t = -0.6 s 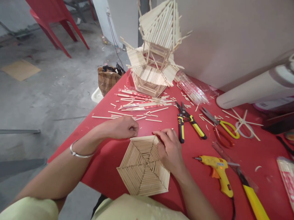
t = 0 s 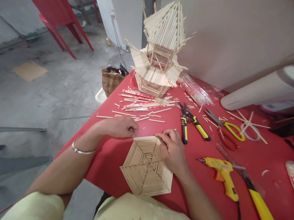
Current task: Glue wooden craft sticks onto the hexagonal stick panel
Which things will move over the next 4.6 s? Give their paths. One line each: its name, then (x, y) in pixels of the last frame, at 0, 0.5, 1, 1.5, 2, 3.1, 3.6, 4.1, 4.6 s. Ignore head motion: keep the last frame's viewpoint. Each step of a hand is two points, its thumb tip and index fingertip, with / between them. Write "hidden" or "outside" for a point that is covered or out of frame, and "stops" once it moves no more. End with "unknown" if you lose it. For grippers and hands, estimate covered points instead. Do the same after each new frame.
left hand: (130, 135)/(132, 139) (130, 135)/(132, 139) (130, 135)/(132, 140) (132, 134)/(133, 140) (131, 135)/(133, 140) (132, 134)/(133, 139) (138, 135)/(132, 137) unknown
right hand: (165, 143)/(155, 136) (164, 142)/(155, 136) (164, 143)/(155, 137) (164, 143)/(155, 136) (164, 143)/(156, 134) (167, 143)/(160, 134) (166, 143)/(159, 134) (169, 142)/(161, 134) (176, 150)/(169, 141)

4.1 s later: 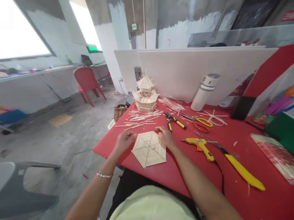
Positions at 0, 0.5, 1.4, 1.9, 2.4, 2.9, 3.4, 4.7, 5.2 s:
hexagonal stick panel: (149, 147) (150, 147) (149, 148) (150, 148) (150, 150) (150, 152) (151, 154) stops
right hand: (160, 133)/(155, 129) (165, 136)/(160, 131) (166, 137)/(162, 134) (166, 137)/(162, 134) (167, 138)/(163, 137) (165, 139)/(159, 135) (167, 143)/(163, 140) (160, 135)/(157, 134) (159, 135)/(157, 134)

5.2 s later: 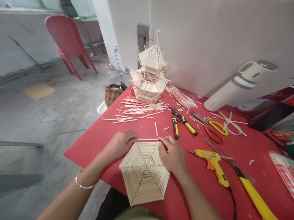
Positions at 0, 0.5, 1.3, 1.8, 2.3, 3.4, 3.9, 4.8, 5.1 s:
long wooden craft stick: hidden hidden hidden hidden hidden (138, 138) (143, 140) stops
left hand: (135, 138)/(137, 143) (135, 135)/(137, 139) (135, 121)/(135, 123) (134, 117)/(136, 115) (137, 120)/(137, 117) (131, 138)/(136, 139) (136, 139)/(139, 142) stops
right hand: (162, 142)/(158, 139) (161, 142)/(158, 135) (165, 108)/(164, 107) (163, 107)/(161, 106) (165, 105)/(162, 107) (169, 143)/(165, 138) (163, 144)/(157, 137) (160, 143)/(155, 138) (157, 141)/(155, 141)

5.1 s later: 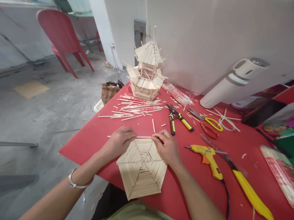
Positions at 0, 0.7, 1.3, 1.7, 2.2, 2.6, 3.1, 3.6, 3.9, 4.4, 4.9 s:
black and yellow snips: (176, 117) (176, 117) (176, 117) (176, 117) (176, 117) (176, 117) (176, 117) (176, 117) (176, 117) (176, 117) (171, 132)
long wooden craft stick: (142, 137) (142, 137) (142, 137) (142, 137) (142, 137) (142, 137) (142, 137) (142, 137) (142, 137) (142, 133) (131, 123)
left hand: (134, 136)/(137, 138) (127, 137)/(135, 138) (128, 137)/(136, 138) (129, 137)/(136, 139) (131, 137)/(136, 139) (132, 137)/(135, 139) (132, 137)/(135, 139) (132, 137)/(135, 139) (132, 137)/(135, 139) (129, 134)/(132, 136) (123, 133)/(123, 134)
right hand: (154, 137)/(152, 137) (162, 139)/(154, 134) (162, 139)/(154, 135) (161, 140)/(153, 135) (161, 140)/(153, 135) (162, 140)/(153, 135) (161, 140)/(153, 135) (161, 141)/(153, 135) (161, 140)/(153, 135) (169, 126)/(183, 117) unknown

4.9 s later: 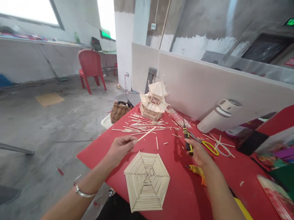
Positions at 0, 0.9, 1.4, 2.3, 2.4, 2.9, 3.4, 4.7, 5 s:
black and yellow snips: (173, 143) (157, 175) (153, 170) (155, 163) (154, 161) (159, 165) (159, 156) (181, 142) (181, 142)
long wooden craft stick: (145, 135) (152, 133) (155, 140) (157, 139) (157, 137) (152, 133) (153, 131) (153, 151) (154, 147)
left hand: (139, 142)/(137, 144) (142, 149)/(140, 144) (140, 153)/(138, 157) (142, 149)/(139, 158) (142, 146)/(140, 154) (142, 139)/(143, 142) (153, 125)/(155, 132) (148, 149)/(149, 153) (150, 147)/(150, 150)

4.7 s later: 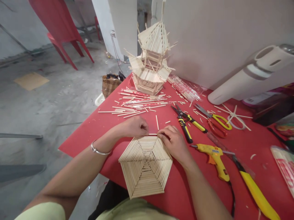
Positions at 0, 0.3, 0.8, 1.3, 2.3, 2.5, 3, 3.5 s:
right hand: (160, 134)/(158, 136) (175, 134)/(172, 132) (219, 164)/(221, 156) (178, 156)/(172, 149) (167, 157)/(165, 149) stops

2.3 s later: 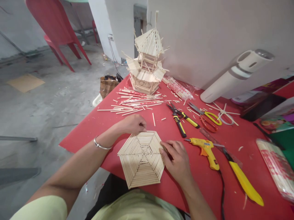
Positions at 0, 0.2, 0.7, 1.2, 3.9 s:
yellow hot glue gun: (206, 148) (206, 148) (206, 148) (206, 148) (172, 121)
right hand: (162, 150)/(161, 143) (163, 150)/(160, 143) (162, 150)/(161, 143) (162, 150)/(161, 143) (176, 124)/(176, 116)

